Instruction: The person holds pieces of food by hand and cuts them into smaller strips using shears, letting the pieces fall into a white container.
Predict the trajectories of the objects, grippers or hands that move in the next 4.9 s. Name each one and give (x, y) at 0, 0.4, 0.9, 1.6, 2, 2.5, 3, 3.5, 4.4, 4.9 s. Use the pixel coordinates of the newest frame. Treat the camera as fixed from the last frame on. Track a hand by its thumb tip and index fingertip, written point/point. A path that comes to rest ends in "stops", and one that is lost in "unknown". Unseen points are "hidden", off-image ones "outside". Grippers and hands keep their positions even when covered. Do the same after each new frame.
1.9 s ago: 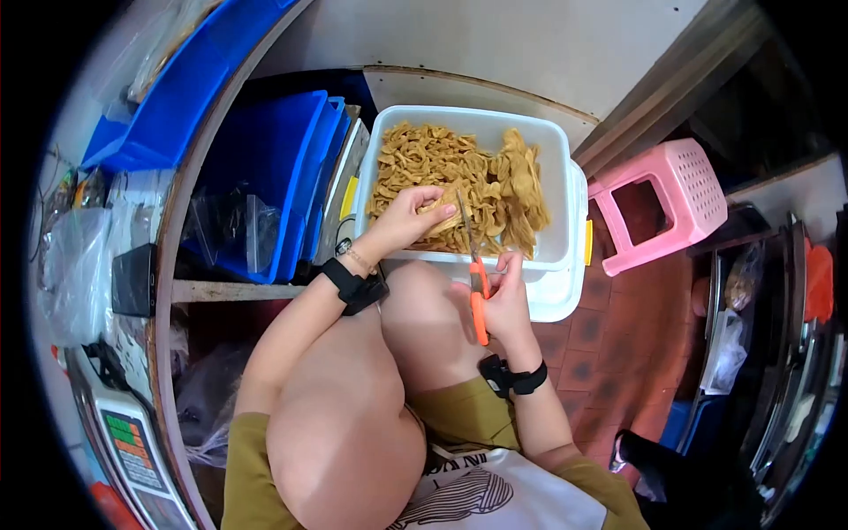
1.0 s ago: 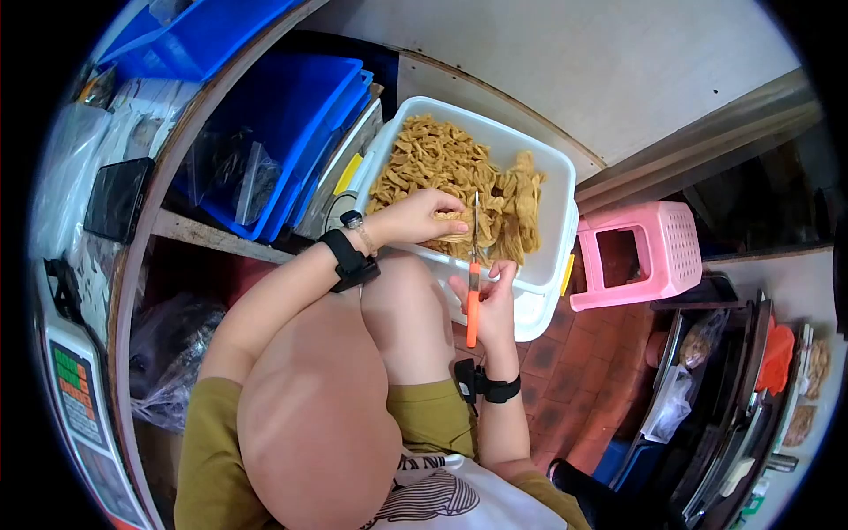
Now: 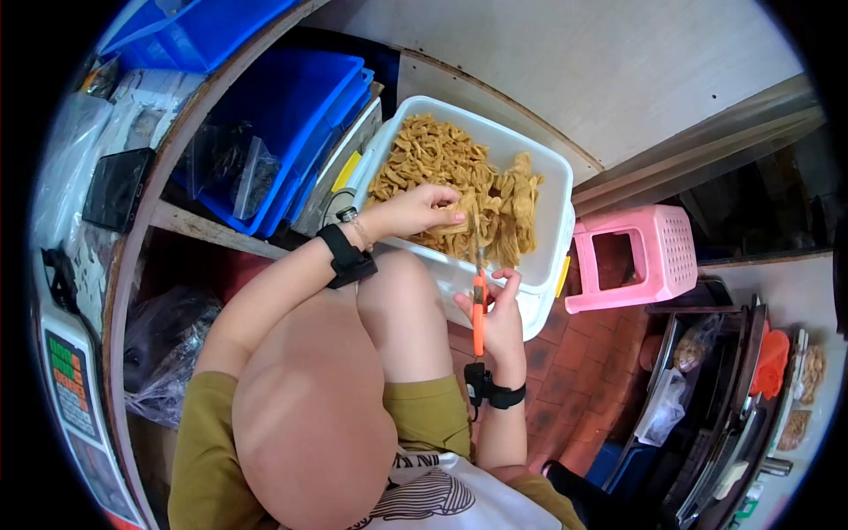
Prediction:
orange-handled shears: (480, 281) (477, 264) (476, 265) (471, 262) (473, 264) (472, 263) (486, 272) (476, 266) (473, 261) (475, 253)
folded piece of yellow tofu skin: (456, 213) (454, 217) (455, 222) (451, 224) (456, 230) (452, 231) (454, 200) (454, 214) (452, 209) (458, 213)
left hand: (465, 215)/(460, 213) (467, 220)/(460, 213) (465, 227)/(463, 213) (460, 234)/(456, 218) (460, 239)/(460, 222) (454, 239)/(458, 223) (457, 197)/(457, 183) (462, 221)/(461, 203) (461, 220)/(445, 193) (457, 221)/(454, 196)
right hand: (455, 294)/(496, 276) (452, 277)/(494, 259) (451, 277)/(493, 262) (449, 271)/(489, 261) (447, 273)/(484, 253) (453, 272)/(484, 257) (460, 285)/(503, 271) (449, 280)/(492, 258) (450, 269)/(489, 263) (452, 258)/(493, 255)

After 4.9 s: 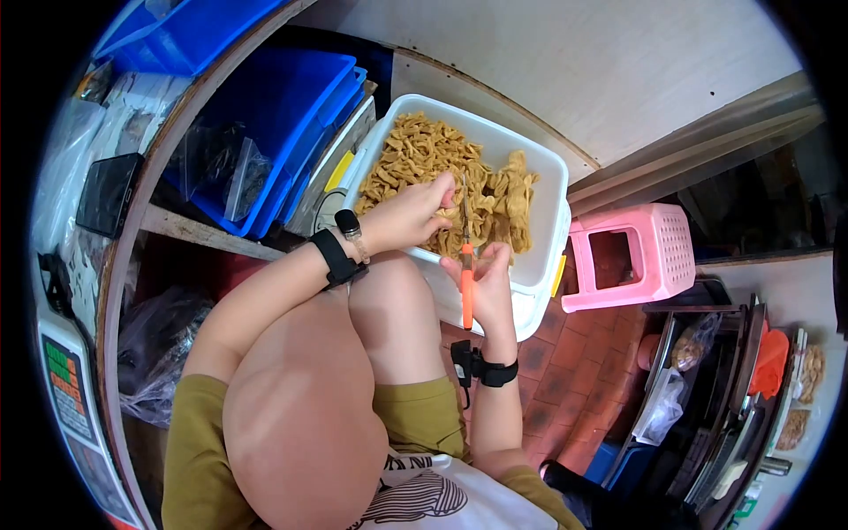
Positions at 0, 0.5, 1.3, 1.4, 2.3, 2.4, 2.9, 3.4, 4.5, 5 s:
orange-handled shears: (466, 253) (467, 260) (468, 259) (469, 261) (467, 276) (461, 274) (458, 262) (469, 265) (463, 247) (466, 252)
left hand: (448, 221)/(444, 196) (450, 227)/(451, 205) (454, 224)/(455, 212) (455, 219)/(456, 209) (446, 194)/(446, 181) (449, 202)/(448, 189) (453, 219)/(452, 207) (460, 218)/(460, 210) (462, 205)/(444, 207) (468, 210)/(468, 208)
right hand: (443, 258)/(486, 255) (445, 270)/(484, 263) (446, 270)/(482, 262) (447, 272)/(480, 262) (444, 290)/(480, 275) (439, 292)/(476, 274) (434, 272)/(468, 253) (444, 275)/(479, 261) (440, 253)/(467, 254) (444, 262)/(472, 258)

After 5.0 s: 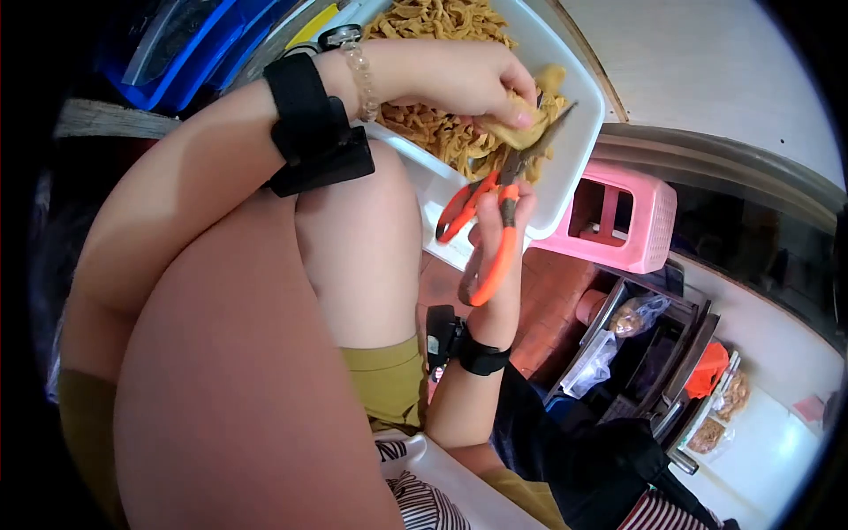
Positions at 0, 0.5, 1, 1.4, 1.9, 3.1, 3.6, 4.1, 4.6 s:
orange-handled shears: (507, 179) (505, 182) (496, 178) (505, 190) (486, 178) (493, 175) (495, 174) (493, 180) (494, 182)
folded piece of yellow tofu skin: (517, 125) (506, 120) (492, 119) (498, 63) (504, 75) stops
left hand: (537, 122)/(522, 116) (521, 117)/(514, 109) (510, 108)/(500, 108) (510, 57)/(503, 65) (508, 75)/(493, 62) (522, 70)/(510, 55) (520, 70)/(509, 56) (519, 69)/(514, 55) (507, 67)/(500, 55)
right hand: (475, 186)/(507, 188) (470, 180)/(506, 191) (462, 178)/(502, 197) (472, 187)/(510, 191) (449, 188)/(491, 191) (448, 188)/(471, 203) (450, 187)/(479, 207) (450, 188)/(475, 206) (454, 194)/(476, 218)

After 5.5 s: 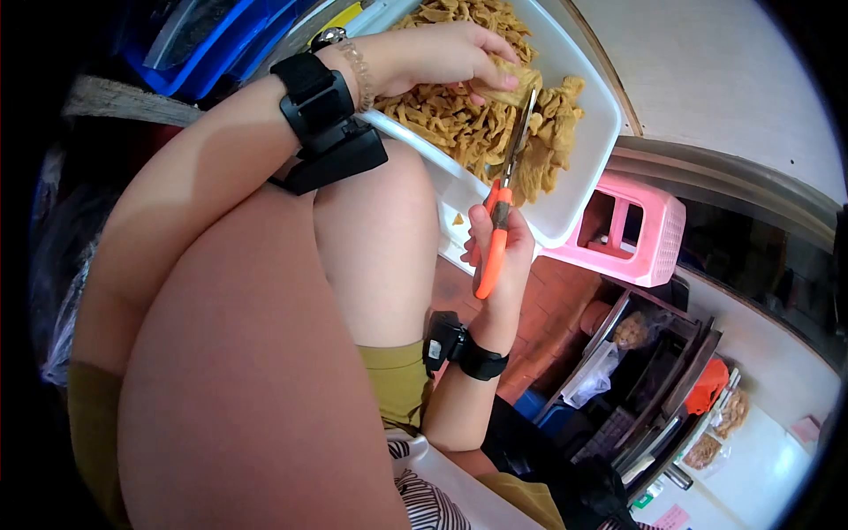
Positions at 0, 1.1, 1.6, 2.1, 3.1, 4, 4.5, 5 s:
folded piece of yellow tofu skin: (514, 83) (525, 83) (524, 98) (517, 100) (516, 68) (515, 102) (510, 98) (524, 102)
left hand: (520, 77)/(515, 65) (531, 83)/(524, 75) (536, 96)/(532, 96) (526, 104)/(522, 98) (523, 64)/(524, 69) (525, 112)/(517, 110) (522, 112)/(518, 102) (522, 120)/(530, 87)

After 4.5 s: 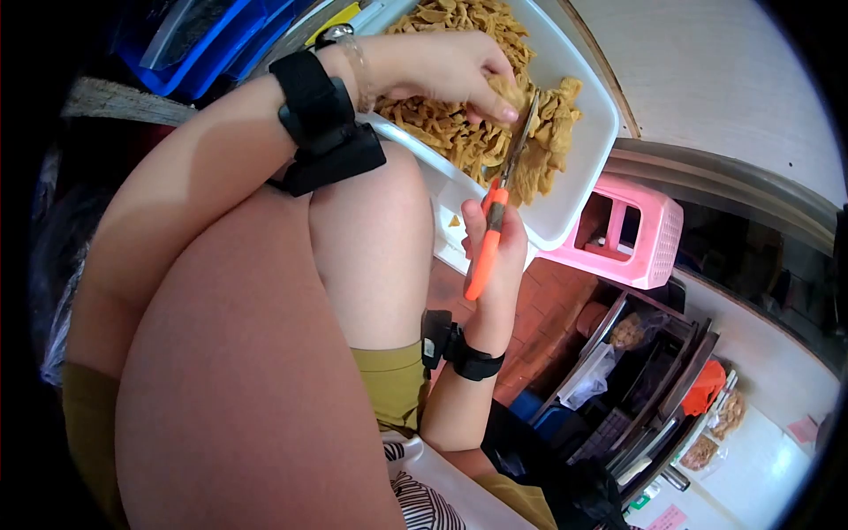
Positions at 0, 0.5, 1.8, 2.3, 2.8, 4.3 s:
orange-handled shears: (500, 191) (510, 189) (567, 268) (542, 220) (535, 204) (654, 351)
folded piece of yellow tofu skin: (506, 99) (520, 103) outside hidden hidden hidden
left hand: (518, 113)/(514, 104) (518, 122)/(526, 89) unknown
right hand: (457, 196)/(484, 230) (466, 191)/(491, 224) (550, 272)/(556, 274) (527, 234)/(559, 233) (517, 220)/(554, 221) (636, 363)/(652, 364)

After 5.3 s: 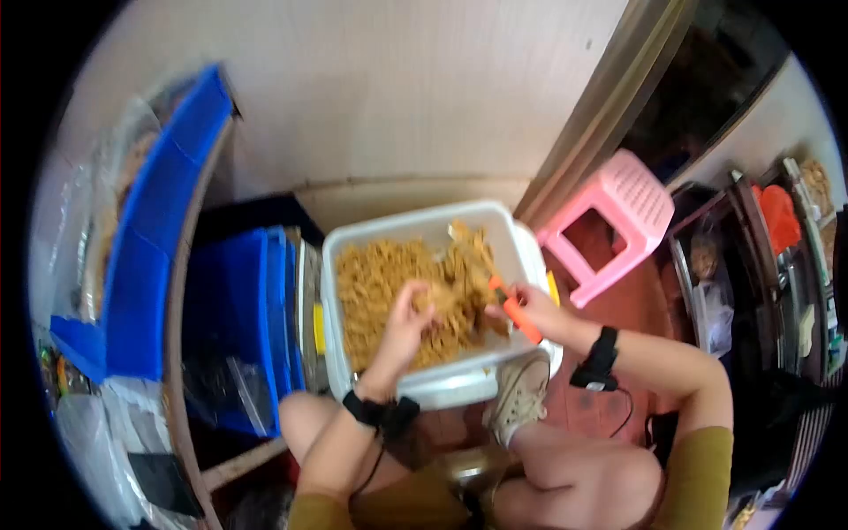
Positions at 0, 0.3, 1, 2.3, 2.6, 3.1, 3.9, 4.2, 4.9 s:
orange-handled shears: (504, 297) (595, 320) (663, 364) (477, 324) (474, 335) (470, 333) (472, 326) stops
folded piece of yellow tofu skin: (436, 299) (458, 302) (487, 322) (420, 289) (424, 295) (423, 292) (416, 286) (431, 295) hidden
left hand: (433, 302)/(431, 285) (458, 300)/(454, 290) (475, 318)/(480, 308) (414, 294)/(411, 277) (415, 299)/(412, 275) (413, 297)/(414, 283) (410, 288)/(420, 282) (423, 299)/(431, 293) (427, 308)/(425, 292)
right hand: (487, 307)/(509, 308) (583, 344)/(589, 340) (647, 378)/(656, 381) (475, 354)/(500, 328) (476, 360)/(500, 329) (467, 362)/(492, 340) (465, 352)/(488, 342) (464, 350)/(492, 307) (463, 351)/(491, 319)

